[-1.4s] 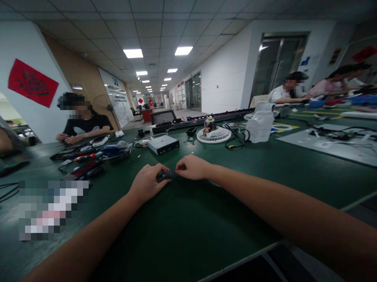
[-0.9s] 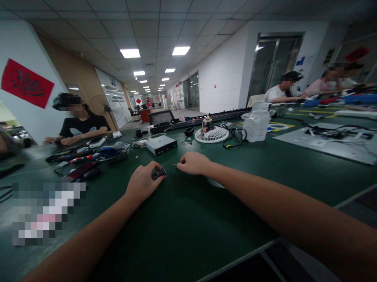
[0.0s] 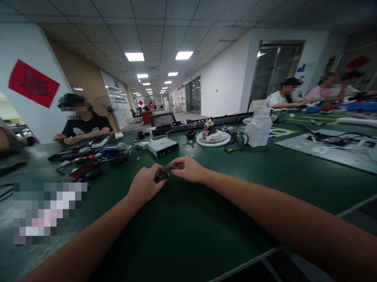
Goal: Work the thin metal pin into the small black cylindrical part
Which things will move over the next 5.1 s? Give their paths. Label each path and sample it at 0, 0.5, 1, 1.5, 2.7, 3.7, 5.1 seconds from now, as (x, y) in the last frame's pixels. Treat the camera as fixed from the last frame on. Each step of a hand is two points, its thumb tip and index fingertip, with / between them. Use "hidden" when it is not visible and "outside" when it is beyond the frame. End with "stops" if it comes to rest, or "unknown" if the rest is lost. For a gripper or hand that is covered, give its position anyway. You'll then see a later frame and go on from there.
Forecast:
left hand: (166, 180)/(164, 173) (168, 181)/(164, 174) (168, 183)/(166, 176) (168, 184)/(167, 177) (164, 180)/(159, 180) (166, 183)/(163, 181) (168, 184)/(165, 181)
right hand: (172, 173)/(168, 170) (171, 175)/(167, 169) (169, 176)/(173, 177) (171, 177)/(170, 174) (176, 170)/(176, 169) (176, 174)/(176, 175) (178, 176)/(179, 173)

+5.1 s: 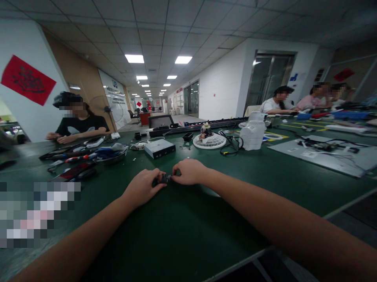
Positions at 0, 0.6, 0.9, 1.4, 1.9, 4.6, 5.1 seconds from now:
small black cylindrical part: (160, 179) (158, 179) (158, 179) (159, 178) (161, 180) (140, 180) (140, 180)
small round end cap: hidden hidden hidden hidden (166, 181) (140, 174) (140, 174)
left hand: (164, 185)/(160, 182) (163, 182)/(160, 176) (163, 182)/(160, 177) (163, 185)/(163, 176) (161, 186)/(165, 176) unknown
right hand: (173, 178)/(174, 175) (169, 178)/(166, 175) (171, 175)/(169, 173) (168, 177)/(169, 171) (166, 182)/(166, 177) unknown

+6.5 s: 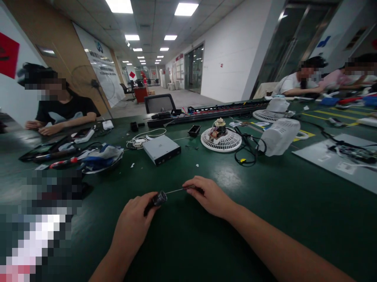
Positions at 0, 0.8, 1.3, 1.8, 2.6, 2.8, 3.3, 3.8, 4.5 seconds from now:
small black cylindrical part: (157, 201) (163, 206) (155, 205) (166, 212) (167, 210) (155, 202) (157, 209) stops
small round end cap: (164, 196) (181, 210) (181, 212) (176, 208) (175, 207) (162, 198) (166, 204) (167, 205) hidden
left hand: (155, 206)/(157, 196) (169, 212)/(164, 199) (160, 207)/(158, 197) (169, 219)/(170, 206) (169, 216)/(171, 202) (158, 206)/(157, 196) (162, 212)/(162, 202) (161, 213)/(164, 204) (161, 214)/(166, 204)
right hand: (190, 190)/(182, 188) (193, 189)/(190, 190) (178, 222)/(182, 205) (180, 210)/(186, 203) (177, 207)/(186, 208) (191, 186)/(190, 191) (190, 193)/(184, 191) (189, 193)/(186, 196) (190, 190)/(189, 195)

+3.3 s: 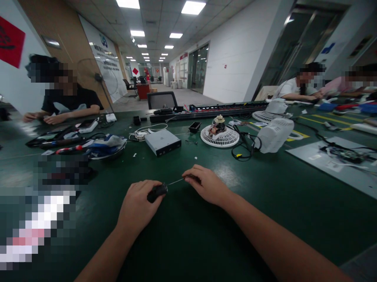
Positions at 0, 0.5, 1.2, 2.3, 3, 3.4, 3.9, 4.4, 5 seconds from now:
small black cylindrical part: (157, 192) (158, 193) (158, 194) (162, 196) (167, 197) (170, 194) (170, 198) (152, 189) (160, 193)
thin metal pin tool with handle: (183, 179) (184, 182) (186, 180) (175, 179) (181, 182) (184, 181) (181, 175) (183, 179) (182, 182)
small round end cap: (166, 189) (166, 190) hidden (175, 189) (176, 194) (175, 192) (179, 195) (160, 187) (178, 189)
left hand: (161, 194)/(162, 186) (161, 195)/(164, 188) (161, 196)/(165, 187) (165, 200)/(168, 189) (170, 201)/(175, 189) (169, 199)/(175, 186) (171, 202)/(177, 193) (157, 192)/(156, 183) (162, 197)/(166, 188)
right hand: (188, 179)/(182, 178) (188, 179)/(184, 182) (189, 177)/(187, 182) (176, 191)/(182, 188) (177, 194)/(182, 190) (176, 193)/(185, 191) (177, 195)/(182, 191) (189, 181)/(182, 178) (187, 182)/(184, 183)

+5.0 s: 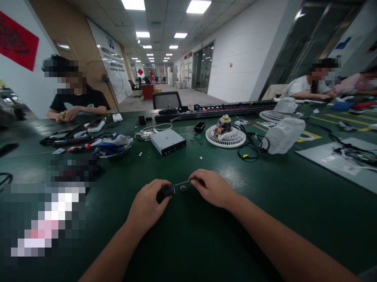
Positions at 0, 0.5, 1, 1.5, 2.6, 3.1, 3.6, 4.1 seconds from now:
small black cylindrical part: (166, 192) (162, 190) (172, 196) (172, 196) (172, 198) (156, 185) (161, 188) (167, 191)
thin metal pin tool with handle: (188, 182) (183, 185) (193, 175) (188, 187) (186, 188) (190, 176) (177, 177) (196, 177)
small round end cap: (183, 188) (184, 190) (186, 193) (181, 193) (181, 195) (173, 183) (174, 183) (184, 190)
left hand: (168, 195)/(172, 186) (166, 192)/(166, 181) (174, 202)/(177, 190) (174, 202)/(177, 189) (175, 204)/(178, 192) (161, 188)/(157, 177) (166, 191)/(165, 179) (170, 195)/(170, 180)
right hand: (193, 181)/(190, 182) (183, 197)/(187, 193) (182, 189)/(199, 186) (183, 195)/(185, 194) (183, 194)/(187, 193) (193, 181)/(193, 183) (178, 190)/(182, 186) (187, 195)/(200, 187)

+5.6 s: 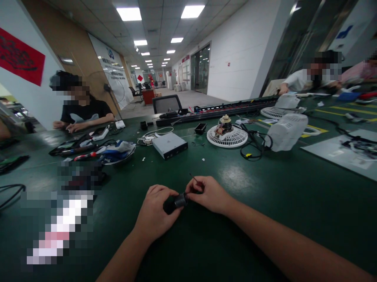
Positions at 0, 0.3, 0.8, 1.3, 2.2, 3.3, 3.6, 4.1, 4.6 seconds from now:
small black cylindrical part: (176, 203) (176, 203) (174, 201) (164, 192) (171, 195) (174, 196) (177, 200) (179, 199) (178, 204)
thin metal pin tool with handle: (196, 182) (193, 185) (191, 184) (191, 182) (192, 189) (199, 175) (198, 176) (197, 178) (194, 183)
small round end cap: (186, 197) (186, 200) (184, 198) (171, 190) (185, 198) (188, 189) (187, 197) (187, 196) (186, 200)
left hand: (178, 205)/(179, 197) (178, 205)/(180, 198) (179, 204)/(181, 194) (168, 195)/(167, 187) (173, 198)/(175, 188) (177, 199)/(178, 189) (180, 205)/(183, 194) (179, 204)/(183, 194) (181, 208)/(183, 198)
right hand: (188, 196)/(202, 190) (189, 199)/(199, 194) (186, 199)/(194, 194) (198, 185)/(192, 183) (197, 191)/(190, 191) (191, 192)/(205, 189) (187, 200)/(203, 191) (189, 197)/(203, 189) (186, 199)/(198, 196)

